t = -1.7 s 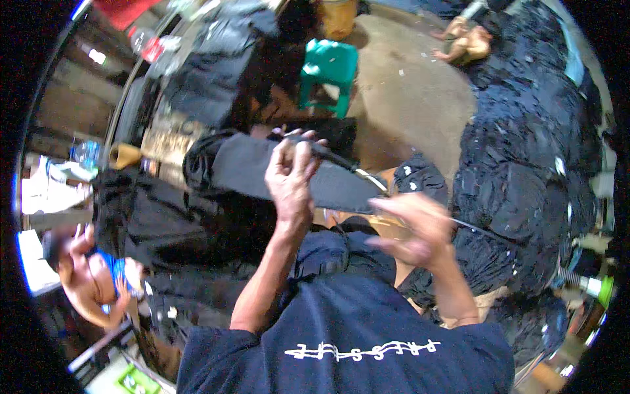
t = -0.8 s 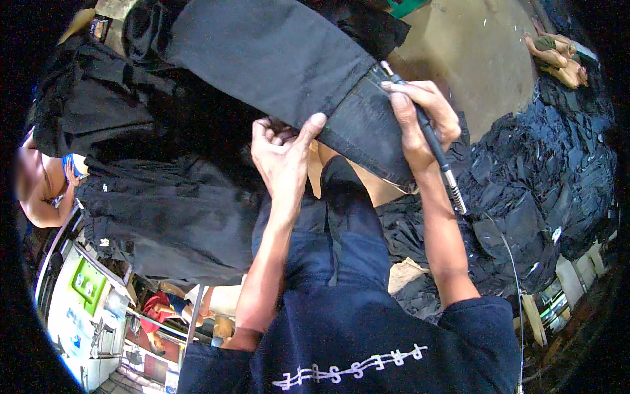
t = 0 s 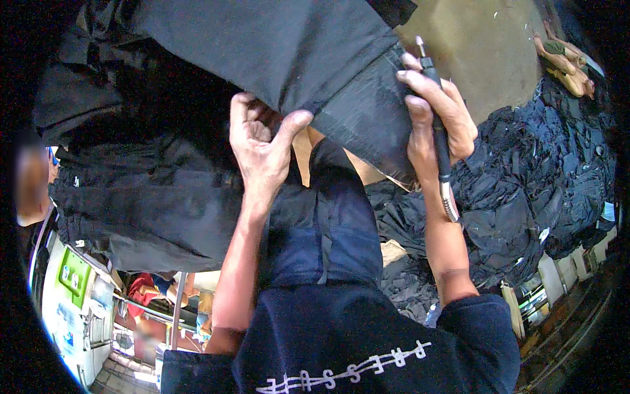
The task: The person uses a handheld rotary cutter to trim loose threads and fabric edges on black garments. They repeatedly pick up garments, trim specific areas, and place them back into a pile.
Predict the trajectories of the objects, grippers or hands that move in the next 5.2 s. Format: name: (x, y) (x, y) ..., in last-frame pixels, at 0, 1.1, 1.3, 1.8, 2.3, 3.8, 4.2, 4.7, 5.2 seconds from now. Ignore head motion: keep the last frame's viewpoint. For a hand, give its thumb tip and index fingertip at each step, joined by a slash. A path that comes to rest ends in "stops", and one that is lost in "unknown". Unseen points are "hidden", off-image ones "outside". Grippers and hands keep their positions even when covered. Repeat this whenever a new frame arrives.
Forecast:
corded pen-style rotary tool: (438, 123) (454, 130) (395, 149) (384, 158) (394, 157) (408, 136) (415, 133) (413, 135) (404, 147)
left hand: (310, 113)/(253, 86) (309, 122)/(275, 114) (304, 115)/(283, 106) (306, 116)/(284, 94) (307, 115)/(285, 94) (303, 115)/(281, 90) (303, 117)/(280, 98) (306, 117)/(282, 94) (304, 117)/(282, 85)
right hand: (404, 92)/(409, 71) (458, 72)/(456, 37) (364, 127)/(368, 105) (355, 133)/(349, 118) (360, 126)/(359, 110) (387, 103)/(390, 81) (394, 96)/(400, 76) (392, 98)/(397, 77) (376, 113)/(378, 96)

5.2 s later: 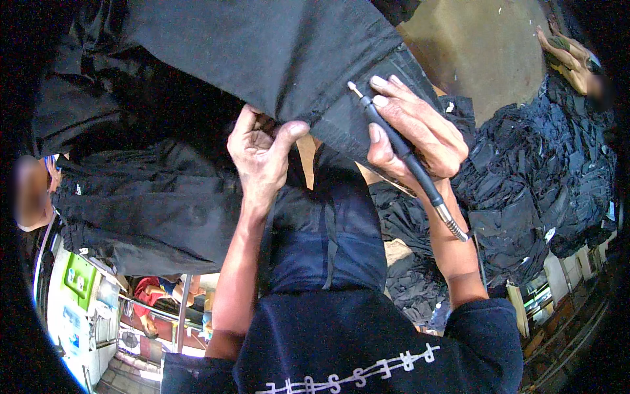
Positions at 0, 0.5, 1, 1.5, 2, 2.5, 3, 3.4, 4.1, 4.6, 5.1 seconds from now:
corded pen-style rotary tool: (407, 156) (395, 164) (393, 166) (405, 154) (399, 170) (409, 90) (443, 160) (491, 245) (499, 199) (450, 188) (436, 211)
black trousers: (261, 49) (262, 50) (262, 50) (262, 52) (257, 44) (244, 6) (278, 28) (373, 120) (406, 48) (364, 7) (364, 7)
left hand: (302, 123)/(279, 89) (305, 121)/(280, 98) (303, 121)/(278, 100) (303, 122)/(277, 99) (304, 125)/(274, 98) (216, 58)/(176, 51) outside (416, 70)/(399, 71) (440, 8)/outside outside (428, 119)/(453, 101)
right hand: (377, 119)/(379, 101) (361, 134)/(360, 118) (359, 135)/(357, 119) (374, 120)/(378, 102) (366, 137)/(364, 118) (381, 34)/(408, 25) (449, 115)/(457, 111) (512, 223)/(511, 219) (513, 172)/(515, 170) (463, 157)/(467, 159) (447, 189)/(443, 185)

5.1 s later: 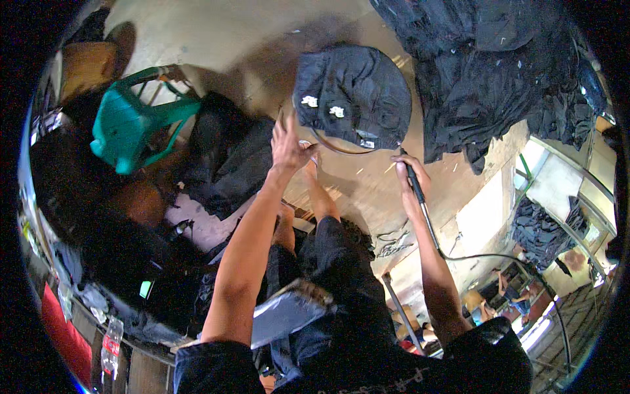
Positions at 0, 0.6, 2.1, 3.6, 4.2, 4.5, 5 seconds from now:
corded pen-style rotary tool: (417, 192) (442, 180) (388, 283) (278, 304) (253, 349) (247, 358) (249, 356)
black trousers with white logo: (362, 98) (366, 100) (345, 223) (247, 314) (233, 328) (223, 330) (223, 328)
left hand: (318, 149)/(296, 112) (344, 124)/(354, 109) (288, 249)/(302, 217) (222, 329)/(203, 319) (233, 341)/(206, 338) stops
right hand: (398, 164)/(395, 162) (412, 154)/(429, 140) (372, 274)/(379, 271) (245, 306)/(238, 298) (235, 342)/(222, 339) (237, 350)/(227, 352) (237, 348)/(229, 351)

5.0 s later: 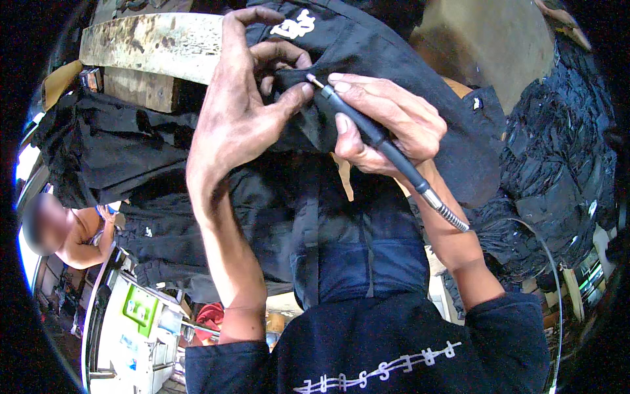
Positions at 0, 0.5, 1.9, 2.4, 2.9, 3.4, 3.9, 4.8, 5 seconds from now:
corded pen-style rotary tool: (384, 148) (388, 147) (398, 138) (402, 130) (406, 124) (409, 121) (413, 115) (481, 137) (441, 107)
black trousers with white logo: (364, 64) (366, 61) (371, 61) (370, 55) (365, 52) (356, 78) (351, 85) (370, 86) (364, 89)
left hand: (309, 88)/(279, 18) (312, 89)/(278, 20) (310, 89)/(270, 21) (309, 88)/(267, 24) (311, 90)/(267, 23) (315, 93)/(278, 21) (295, 100)/(284, 23) (318, 91)/(232, 59) (297, 76)/(246, 56)
right hand: (344, 109)/(345, 89) (345, 108)/(348, 92) (362, 99)/(364, 76) (362, 90)/(369, 77) (369, 84)/(374, 66) (370, 79)/(375, 63) (375, 75)/(380, 58) (439, 89)/(462, 71) (391, 63)/(423, 43)

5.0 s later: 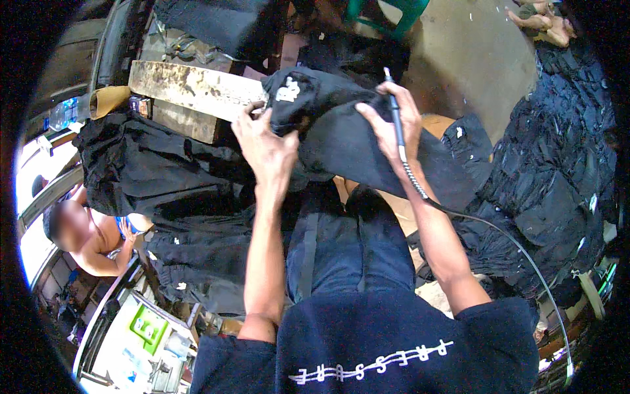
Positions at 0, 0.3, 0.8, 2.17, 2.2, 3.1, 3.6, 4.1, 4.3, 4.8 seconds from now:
corded pen-style rotary tool: (399, 133) (362, 111) (369, 134) (381, 143) (380, 142) (399, 134) (451, 150) (431, 207) stops
black trousers with white logo: (345, 128) (304, 114) (311, 124) (315, 124) (315, 124) (305, 126) (335, 141) (358, 154) (361, 156) (362, 159)
left hand: (301, 122)/(268, 108) (265, 78)/(214, 60) (301, 82)/(263, 59) (300, 85)/(263, 62) (301, 85)/(264, 62) (239, 45)/(223, 43) (397, 184)/(361, 169) (386, 192)/(362, 179) stops
right hand: (360, 109)/(380, 90) (328, 80)/(330, 67) (339, 116)/(335, 101) (352, 126)/(350, 112) (352, 125)/(350, 111) (364, 118)/(380, 96) (409, 138)/(416, 119) (413, 195)/(409, 188) stops

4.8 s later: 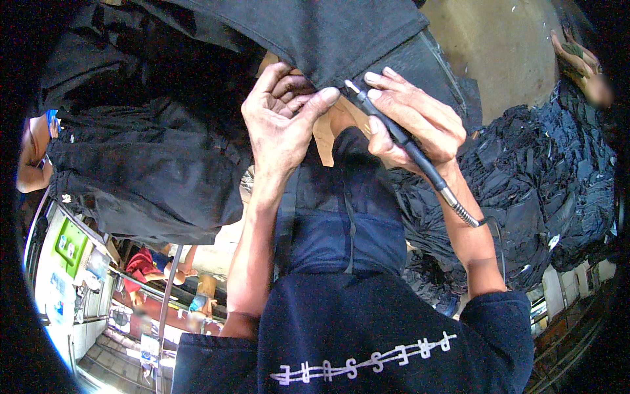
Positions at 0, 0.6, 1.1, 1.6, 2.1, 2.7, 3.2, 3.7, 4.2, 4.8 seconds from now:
corded pen-style rotary tool: (411, 150) (416, 143) (424, 135) (403, 146) (434, 130) (428, 133) (436, 124) (444, 118) (437, 123) (423, 134)
black trousers with white logo: (310, 32) (314, 30) (313, 30) (311, 30) (307, 29) (299, 22) (294, 18) (290, 12) (293, 18) (294, 23)
left hand: (334, 94)/(302, 69) (335, 94)/(302, 72) (334, 92)/(301, 77) (332, 95)/(304, 74) (328, 92)/(307, 76) stops
right hand: (375, 112)/(373, 95) (382, 103)/(387, 88) (396, 94)/(399, 76) (371, 115)/(370, 99) (407, 90)/(412, 69) (397, 94)/(398, 77) (408, 85)/(416, 65) (421, 74)/(431, 54) (411, 82)/(419, 63) (395, 98)/(395, 79)

